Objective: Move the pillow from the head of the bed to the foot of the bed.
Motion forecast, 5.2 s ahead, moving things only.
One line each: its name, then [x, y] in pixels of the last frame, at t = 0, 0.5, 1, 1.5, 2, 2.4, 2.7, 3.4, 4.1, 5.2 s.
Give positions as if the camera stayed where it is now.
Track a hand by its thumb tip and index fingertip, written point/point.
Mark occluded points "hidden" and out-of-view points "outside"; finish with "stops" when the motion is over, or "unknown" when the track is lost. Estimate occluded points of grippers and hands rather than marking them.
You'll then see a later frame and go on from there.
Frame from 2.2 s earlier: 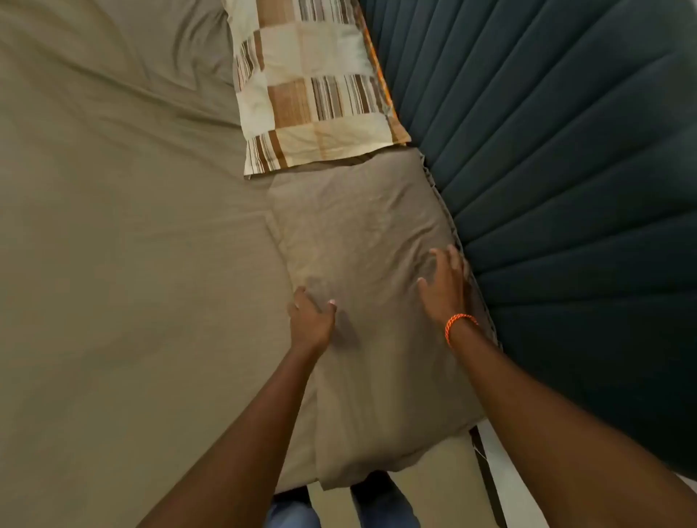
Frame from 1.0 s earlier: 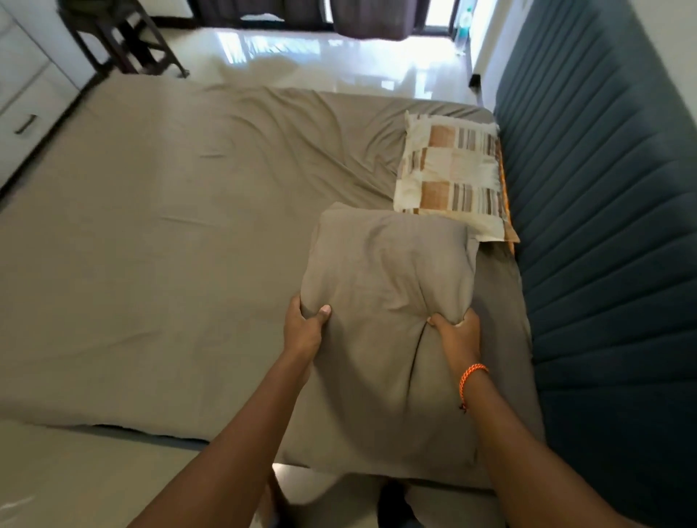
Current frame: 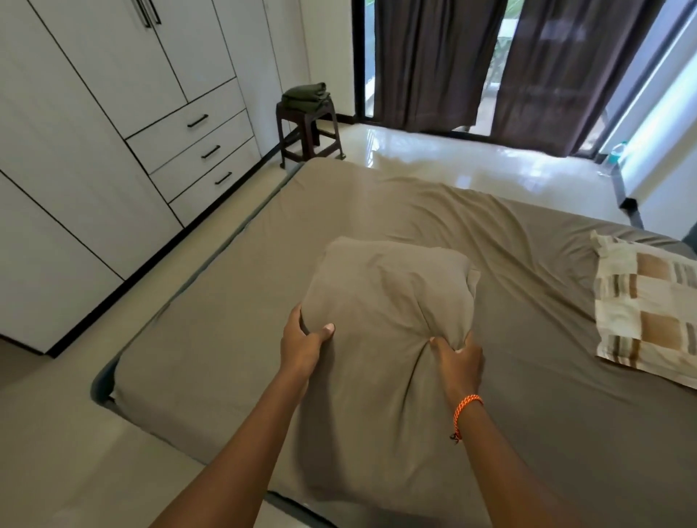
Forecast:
plain taupe pillow: [381, 354] [326, 318] [300, 263] [277, 269] stops
cream and brown patchwork pillow: [659, 303] [659, 303] [659, 303] [659, 303] [659, 303] [659, 303] [659, 303] [659, 303] [659, 303] [644, 349]
left hand: [332, 327]/[308, 303] [263, 260]/[251, 252] [240, 215]/[228, 208] [283, 261]/[283, 250] [361, 321]/[368, 309] [508, 427]/[520, 412] [585, 439]/[604, 428] [661, 396]/[675, 401] [648, 349]/[642, 346] [650, 359]/[633, 361]
right hand: [432, 337]/[452, 334] [339, 272]/[352, 275] [302, 229]/[311, 230] [316, 269]/[318, 265] [418, 334]/[412, 329] [575, 447]/[565, 441] [650, 469]/[635, 459] [689, 429]/[677, 424] [696, 368]/outside outside

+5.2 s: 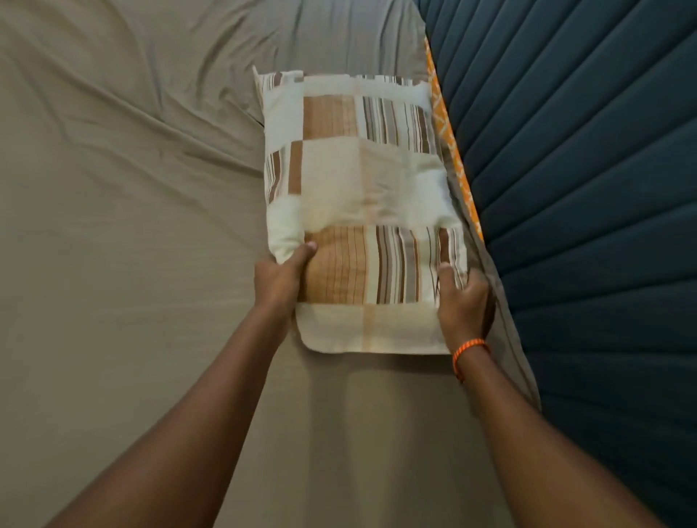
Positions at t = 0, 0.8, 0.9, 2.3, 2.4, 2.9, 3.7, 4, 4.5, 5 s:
cream and brown patchwork pillow: [365, 196] [345, 370] [349, 369] outside outside hidden outside outside outside outside
left hand: [314, 241]/[302, 250] [284, 473]/[232, 435] [277, 430]/[236, 408] unknown
right hand: [447, 262]/[445, 273] [469, 478]/[469, 451] [458, 411]/[490, 393] unknown

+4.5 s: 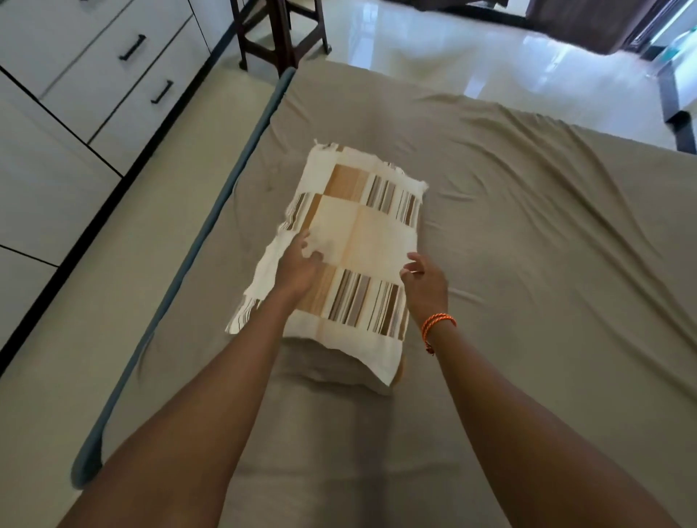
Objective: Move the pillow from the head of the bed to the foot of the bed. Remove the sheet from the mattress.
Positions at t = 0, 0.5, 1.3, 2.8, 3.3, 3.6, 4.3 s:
taupe bed sheet: [517, 272] [517, 272] [517, 272] [517, 272] outside outside outside
left hand: [318, 249]/[309, 230] [360, 298]/[366, 291] outside outside outside outside outside
right hand: [406, 270]/[409, 255] [411, 307]/[401, 301] outside outside outside outside outside

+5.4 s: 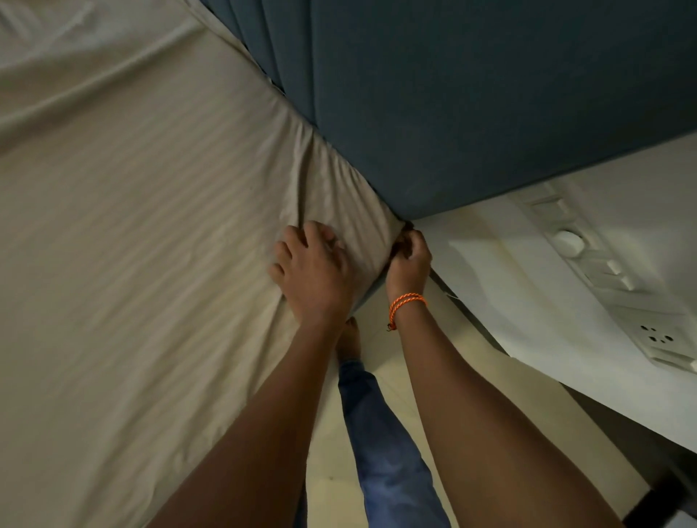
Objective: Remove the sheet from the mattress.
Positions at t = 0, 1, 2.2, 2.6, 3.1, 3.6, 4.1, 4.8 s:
taupe bed sheet: [153, 218] [9, 233] outside outside outside outside outside outside
left hand: [337, 244]/[323, 240] [194, 265]/[202, 256] [53, 221]/[89, 224] [205, 241]/[224, 233] unknown
right hand: [401, 255]/[395, 236] [186, 182]/[176, 192] [116, 169]/[105, 159] [308, 124]/[343, 163] [137, 268]/[113, 276] [228, 218]/[240, 194] [253, 315]/[254, 311] [205, 295]/[220, 289]

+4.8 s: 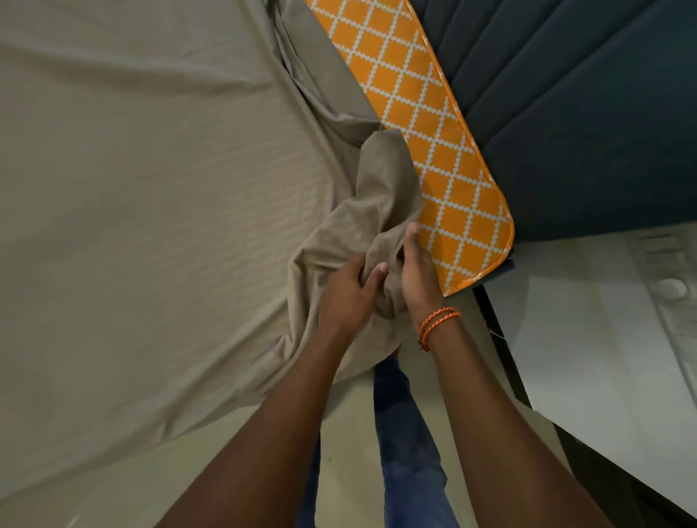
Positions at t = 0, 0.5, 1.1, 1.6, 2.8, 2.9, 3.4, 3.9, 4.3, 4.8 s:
taupe bed sheet: [163, 196] [180, 188] [66, 104] stops
left hand: [385, 262]/[382, 273] [328, 215]/[329, 220] [297, 246]/[330, 246] [320, 277]/[327, 280] outside outside unknown
right hand: [414, 222]/[396, 229] [423, 293]/[411, 290] [354, 236]/[346, 227] [323, 272]/[323, 282] outside outside unknown

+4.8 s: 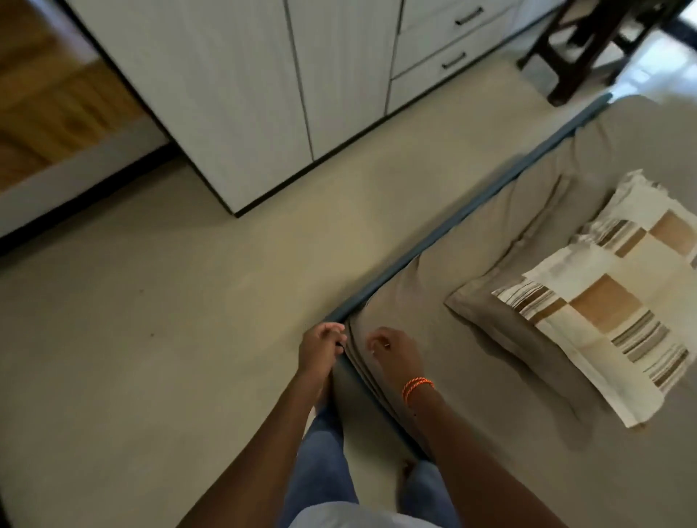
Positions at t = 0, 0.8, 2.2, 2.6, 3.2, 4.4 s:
taupe bed sheet: [566, 468] [471, 366] [544, 399] [532, 416] [518, 398] [528, 411]
left hand: [335, 334]/[346, 332] [350, 321]/[346, 320] [486, 343]/[494, 353] [427, 327]/[431, 328] [414, 315]/[418, 318] [401, 323]/[406, 322]
right hand: [374, 345]/[368, 349] [380, 324]/[374, 325] [480, 344]/[463, 340] [446, 348]/[457, 337] [427, 348]/[451, 332] [460, 359]/[457, 355]

